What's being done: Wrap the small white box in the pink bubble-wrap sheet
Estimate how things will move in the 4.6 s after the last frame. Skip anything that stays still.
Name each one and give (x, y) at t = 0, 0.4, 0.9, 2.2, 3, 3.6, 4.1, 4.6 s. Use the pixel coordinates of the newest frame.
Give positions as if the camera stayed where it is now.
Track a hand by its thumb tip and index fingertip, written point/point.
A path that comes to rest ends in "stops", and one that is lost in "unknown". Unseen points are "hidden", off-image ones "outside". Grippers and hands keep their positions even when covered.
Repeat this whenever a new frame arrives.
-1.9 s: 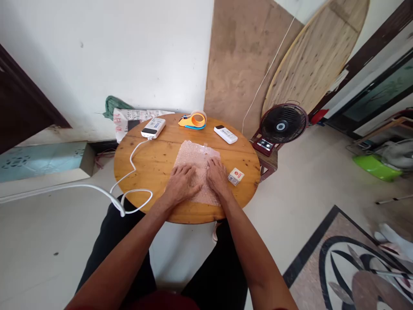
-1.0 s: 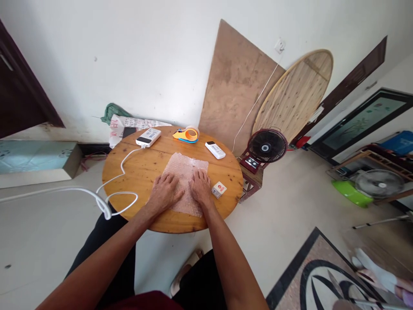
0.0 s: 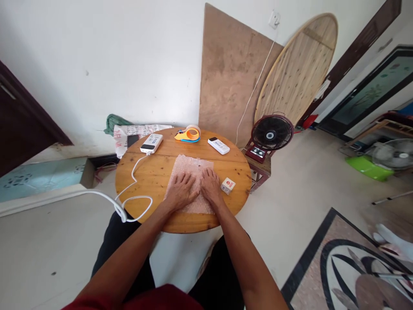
left hand: (197, 190)/(196, 178) (197, 191)/(195, 178) (197, 191)/(195, 179) (184, 184)/(194, 179) (195, 189)/(196, 184) (196, 190)/(196, 184) (198, 191)/(196, 185) (199, 193)/(196, 185)
right hand: (203, 177)/(203, 170) (202, 178)/(203, 171) (202, 176)/(203, 170) (205, 176)/(203, 174) (205, 177)/(204, 172) (204, 177)/(201, 171) (209, 181)/(204, 174) (225, 188)/(229, 180)

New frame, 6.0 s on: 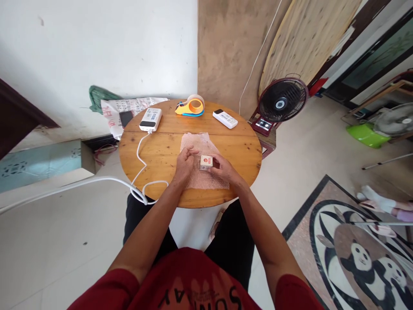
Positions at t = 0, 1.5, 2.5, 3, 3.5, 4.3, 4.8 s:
pink bubble-wrap sheet: (202, 162) (202, 162) (202, 154) stops
left hand: (193, 159)/(194, 147) (197, 187)/(199, 189) (202, 164)/(199, 160) (203, 161)/(200, 163) (202, 160)/(199, 164) (202, 160)/(200, 155) (201, 159)/(202, 156)
right hand: (209, 169)/(206, 157) (209, 169)/(206, 157) (215, 162)/(215, 163) (215, 161)/(217, 163) (214, 160)/(217, 163) (216, 159)/(218, 163) (217, 160)/(212, 158)

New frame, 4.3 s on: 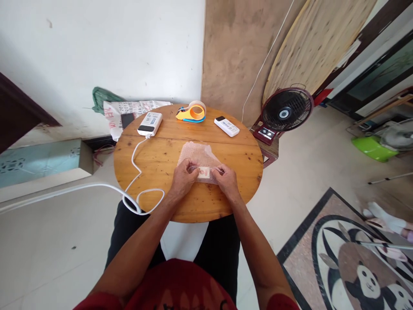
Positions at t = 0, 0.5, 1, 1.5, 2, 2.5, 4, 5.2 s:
pink bubble-wrap sheet: (200, 164) (199, 164) (197, 164) (194, 164) (196, 164) (198, 162) (201, 163) (208, 166)
left hand: (198, 170)/(197, 165) (198, 170)/(199, 166) (189, 168)/(188, 166) (183, 170)/(172, 165) (185, 172)/(181, 178) (191, 168)/(188, 170) (196, 169)/(195, 172) (203, 178)/(207, 179)
right hand: (214, 169)/(215, 173) (214, 172)/(209, 169) (204, 176)/(201, 174) (205, 176)/(199, 174) (205, 176)/(200, 174) (204, 175)/(199, 175) (211, 178)/(201, 176) (222, 175)/(222, 165)

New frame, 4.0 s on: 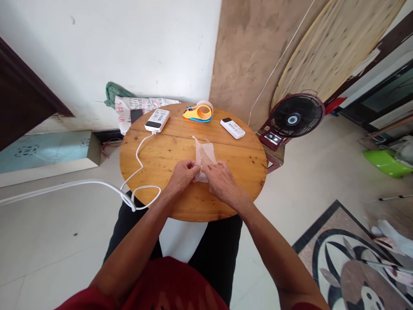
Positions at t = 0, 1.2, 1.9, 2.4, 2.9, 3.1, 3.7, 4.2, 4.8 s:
pink bubble-wrap sheet: (205, 162) (211, 166) (212, 165) (212, 166) (213, 166) (213, 166) (210, 163) stops
left hand: (199, 168)/(198, 171) (205, 178)/(209, 179) (205, 178)/(208, 181) (204, 178)/(209, 181) (206, 180)/(209, 183) (205, 180)/(209, 183) (206, 181)/(211, 182) (200, 178)/(207, 170) (209, 173)/(209, 173)
right hand: (213, 178)/(203, 175) (225, 176)/(225, 166) (218, 170)/(219, 175) (220, 170)/(224, 177) (217, 174)/(224, 177) (218, 172)/(222, 170) (212, 165)/(216, 157) (216, 170)/(216, 154) (215, 173)/(212, 152)

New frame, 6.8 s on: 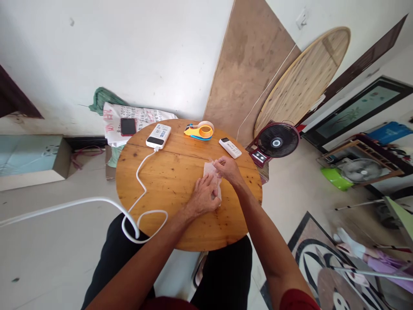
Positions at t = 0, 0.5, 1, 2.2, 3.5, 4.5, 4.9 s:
pink bubble-wrap sheet: (212, 181) (212, 182) (213, 182) (216, 181) (216, 195) (213, 202) (214, 201)
left hand: (215, 199)/(216, 196) (215, 199)/(220, 194) (216, 200)/(223, 192) (215, 198)/(222, 190) (214, 196)/(213, 185) (207, 202)/(212, 194) (216, 202)/(214, 197)
right hand: (214, 162)/(216, 166) (216, 168)/(213, 167) (216, 170)/(221, 166) (220, 166)/(221, 169) (222, 196)/(221, 198) (218, 210)/(209, 209) (222, 204)/(217, 202)

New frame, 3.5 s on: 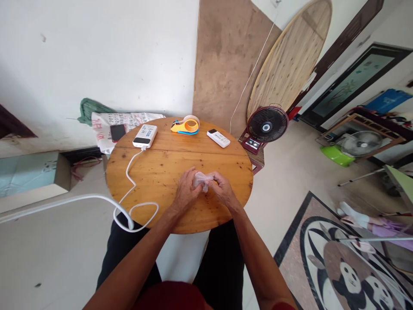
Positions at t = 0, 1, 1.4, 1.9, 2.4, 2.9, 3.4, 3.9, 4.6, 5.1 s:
left hand: (202, 183)/(200, 173) (196, 189)/(200, 182) (203, 187)/(201, 184) (202, 179)/(205, 176) (203, 182)/(201, 176) (202, 181)/(202, 177) (202, 180)/(203, 179) (200, 183)/(204, 177) (200, 180)/(201, 175) (203, 182)/(202, 175)
right hand: (207, 181)/(207, 183) (206, 195)/(198, 195) (207, 188)/(203, 187) (205, 186)/(206, 178) (205, 184)/(203, 177) (204, 183)/(201, 178) (205, 183)/(201, 175) (205, 183)/(199, 175) (205, 187)/(199, 183) (203, 191)/(199, 189)

